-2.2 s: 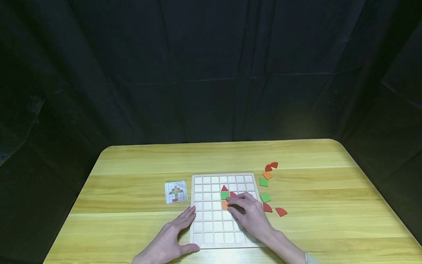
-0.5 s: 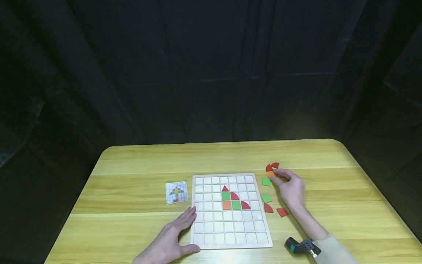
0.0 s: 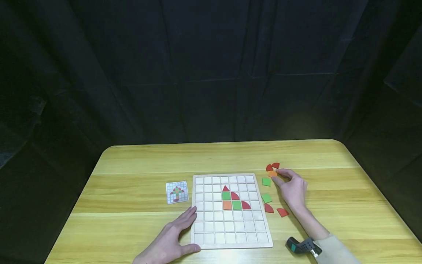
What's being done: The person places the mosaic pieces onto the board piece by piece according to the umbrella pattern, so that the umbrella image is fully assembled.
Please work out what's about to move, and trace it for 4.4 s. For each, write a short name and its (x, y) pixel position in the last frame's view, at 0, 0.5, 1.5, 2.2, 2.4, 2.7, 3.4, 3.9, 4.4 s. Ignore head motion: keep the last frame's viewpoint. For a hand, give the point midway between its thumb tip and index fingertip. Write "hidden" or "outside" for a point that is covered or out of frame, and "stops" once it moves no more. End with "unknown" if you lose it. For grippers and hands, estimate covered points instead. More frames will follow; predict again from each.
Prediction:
green square tile: (266, 182) (266, 182) (265, 181) (259, 185) (250, 192) (236, 201) (220, 206) stops
right hand: (280, 171) (280, 172) (271, 178) (266, 183) (257, 189) (243, 198) (228, 203) (226, 203) (231, 203)

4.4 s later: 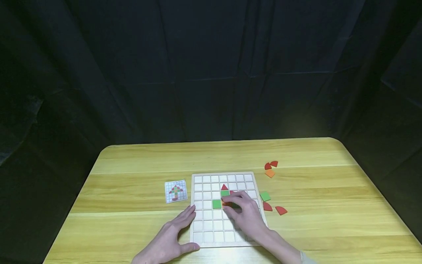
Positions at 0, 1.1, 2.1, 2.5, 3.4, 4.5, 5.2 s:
red quarter-circle tile: (267, 207) (267, 200) (262, 199) (241, 202) (218, 196) stops
right hand: (230, 201) (277, 202) (269, 197) (249, 199) (226, 194) (232, 194) (280, 211)

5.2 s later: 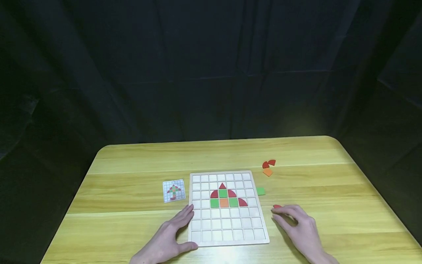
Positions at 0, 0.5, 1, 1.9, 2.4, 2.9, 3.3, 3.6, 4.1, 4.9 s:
red quarter-circle tile: (277, 207) (281, 201) (278, 198) (264, 196) (230, 202) (214, 204) (207, 204) stops
right hand: (278, 210) (291, 206) (283, 195) (269, 194) (237, 200) (220, 202) (215, 202) (214, 202) (235, 195) (268, 189)

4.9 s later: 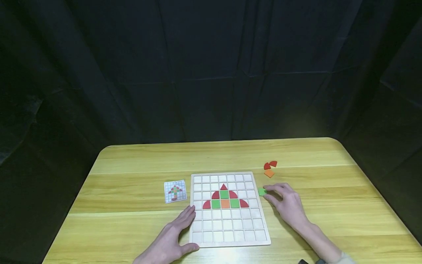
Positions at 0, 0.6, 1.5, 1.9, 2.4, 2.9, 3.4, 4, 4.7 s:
green square tile: (262, 192) (263, 192) (236, 205) (227, 210) (226, 213) stops
right hand: (270, 190) (271, 190) (245, 202) (236, 207) (234, 211) (237, 210) (268, 180) (275, 172) (276, 176)

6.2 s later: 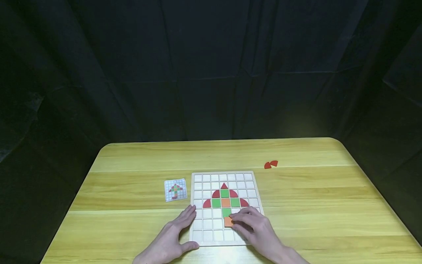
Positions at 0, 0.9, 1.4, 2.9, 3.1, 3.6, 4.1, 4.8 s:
red quarter-circle tile: (274, 163) (274, 163) (274, 163) (272, 166) (272, 166) (271, 174) (267, 176) (261, 179)
right hand: (238, 219) (239, 218) (264, 189) (278, 163) (275, 163) (278, 170) (273, 173) (266, 176)

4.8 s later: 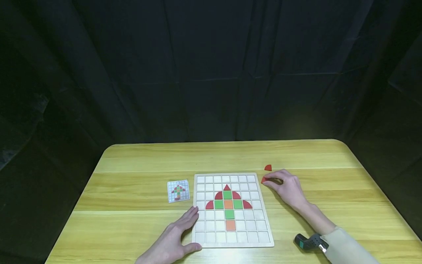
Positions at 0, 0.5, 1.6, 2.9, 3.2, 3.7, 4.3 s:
red quarter-circle tile: (264, 180) (261, 193) (230, 236) stops
right hand: (269, 178) (267, 190) (237, 232) (271, 187) (275, 176) (275, 166) (274, 165)

